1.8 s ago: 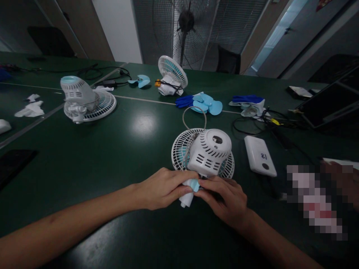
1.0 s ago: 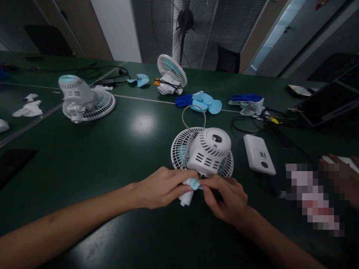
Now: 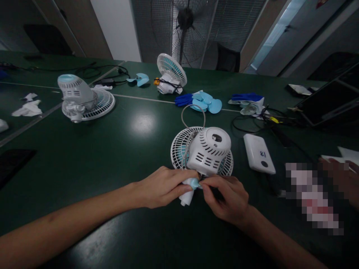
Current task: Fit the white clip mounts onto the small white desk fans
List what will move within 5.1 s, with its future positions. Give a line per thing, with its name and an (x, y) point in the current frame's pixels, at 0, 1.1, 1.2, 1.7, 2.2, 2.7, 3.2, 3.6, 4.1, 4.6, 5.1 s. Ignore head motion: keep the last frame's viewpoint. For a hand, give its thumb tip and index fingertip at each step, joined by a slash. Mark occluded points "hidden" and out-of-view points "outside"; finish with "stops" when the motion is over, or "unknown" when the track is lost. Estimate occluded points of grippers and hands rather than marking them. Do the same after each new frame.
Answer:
left hand: (193, 190)/(197, 187) (192, 188)/(200, 180) (191, 188)/(200, 180) (192, 188)/(199, 180) (192, 189)/(199, 180) (192, 189)/(199, 182) (193, 189)/(199, 183) (192, 189)/(198, 184) (192, 190)/(200, 181) stops
right hand: (205, 186)/(202, 188) (205, 189)/(191, 185) (205, 189)/(192, 185) (206, 186)/(194, 184) (204, 188)/(195, 183) (202, 185)/(196, 181) (196, 189)/(198, 184) (197, 188)/(199, 186) (197, 182)/(203, 195) (203, 191)/(196, 181) (202, 189)/(195, 180)

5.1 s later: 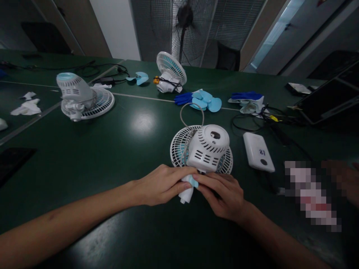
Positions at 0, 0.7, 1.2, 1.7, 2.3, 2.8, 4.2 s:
right hand: (201, 187)/(194, 178) (197, 185)/(198, 186) (196, 181)/(204, 191) (199, 188)/(198, 183) (199, 188)/(196, 180) (196, 185)/(198, 184) (203, 187)/(194, 178)

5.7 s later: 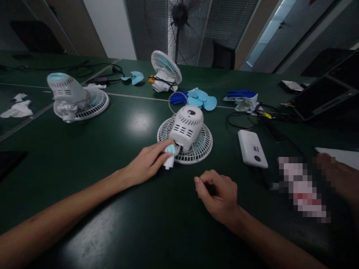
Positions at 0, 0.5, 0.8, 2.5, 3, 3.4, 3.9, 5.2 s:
white desk fan with open motor back: (186, 134) (144, 91) stops
white desk fan with blue cap: (76, 96) (76, 96) (76, 96) hidden (88, 122) (147, 146) (202, 146) (201, 144)
white forked clip mount: hidden hidden hidden hidden (104, 149) (144, 198) (179, 226) hidden
light blue tightening knob: (171, 149) (141, 99) stops
small white screw knob: hidden hidden hidden hidden (125, 131) (182, 138) (240, 160) (219, 190)
left hand: (170, 154)/(176, 144) (143, 102)/(142, 97) (128, 103)/(124, 93) unknown
right hand: (196, 179)/(201, 189) (195, 184)/(199, 192) (195, 183)/(199, 192) (176, 198)/(171, 168) (176, 196)/(172, 168) (178, 194)/(171, 175) (207, 174)/(202, 172) (214, 195)/(213, 194)

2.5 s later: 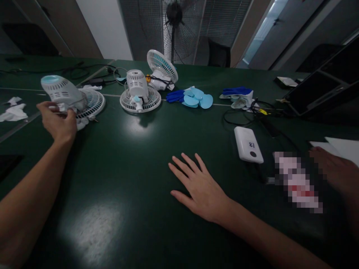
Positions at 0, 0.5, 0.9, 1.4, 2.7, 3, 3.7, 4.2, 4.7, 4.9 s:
white desk fan with blue cap: hidden (84, 123) (143, 145) (197, 143) stops
white forked clip mount: hidden (101, 150) (141, 197) (175, 222) hidden hidden (162, 166) (166, 165) (179, 169) (180, 167)
small white screw knob: hidden (121, 131) (176, 136) (234, 156) (214, 186) (214, 171) (196, 174) (196, 172) (199, 171) (197, 174)
right hand: (173, 195)/(168, 166) (173, 194)/(168, 166) (175, 192)/(168, 173) (203, 171)/(197, 169) (210, 191)/(209, 190) (208, 169)/(204, 167) (197, 174)/(194, 170) (196, 173)/(192, 168) (200, 173)/(198, 165) (200, 175)/(196, 168)

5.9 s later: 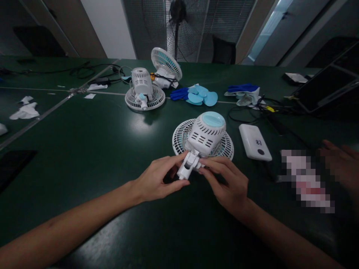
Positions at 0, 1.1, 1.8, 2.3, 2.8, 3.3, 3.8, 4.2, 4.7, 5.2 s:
white desk fan with blue cap: (204, 138) (205, 140) (205, 138) (193, 145) stops
white forked clip mount: (187, 167) (194, 169) (202, 174) (191, 185) (188, 185) (188, 183) stops
small white screw knob: (199, 165) (205, 168) (211, 170) (201, 180) (199, 183) (199, 180) (197, 182) stops
left hand: (187, 185)/(189, 154) (188, 186)/(191, 164) (202, 176)/(211, 160) (193, 189)/(199, 177) (191, 188)/(198, 177) (191, 187)/(198, 174) (190, 188)/(198, 175) (189, 187)/(196, 173) stops
right hand: (205, 170)/(200, 163) (208, 167)/(208, 163) (214, 173)/(210, 166) (204, 182)/(203, 179) (204, 183)/(201, 181) (200, 184)/(199, 177) (200, 184)/(199, 184) (202, 187)/(198, 177) (197, 178)/(201, 190) (201, 185)/(197, 178)

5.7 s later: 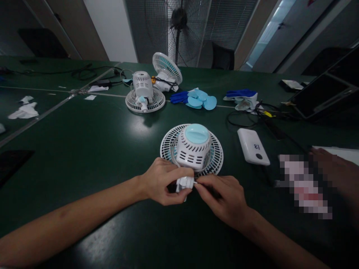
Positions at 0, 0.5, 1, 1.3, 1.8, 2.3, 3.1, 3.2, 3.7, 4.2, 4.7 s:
right hand: (197, 186)/(197, 188) (200, 190)/(196, 182) (197, 180)/(199, 189) (200, 189)/(197, 181) (197, 184)/(198, 188) (198, 189)/(197, 184) (196, 181)/(199, 197) (195, 180)/(198, 195) (199, 190)/(197, 179) (195, 180)/(199, 197) (199, 189)/(196, 181)

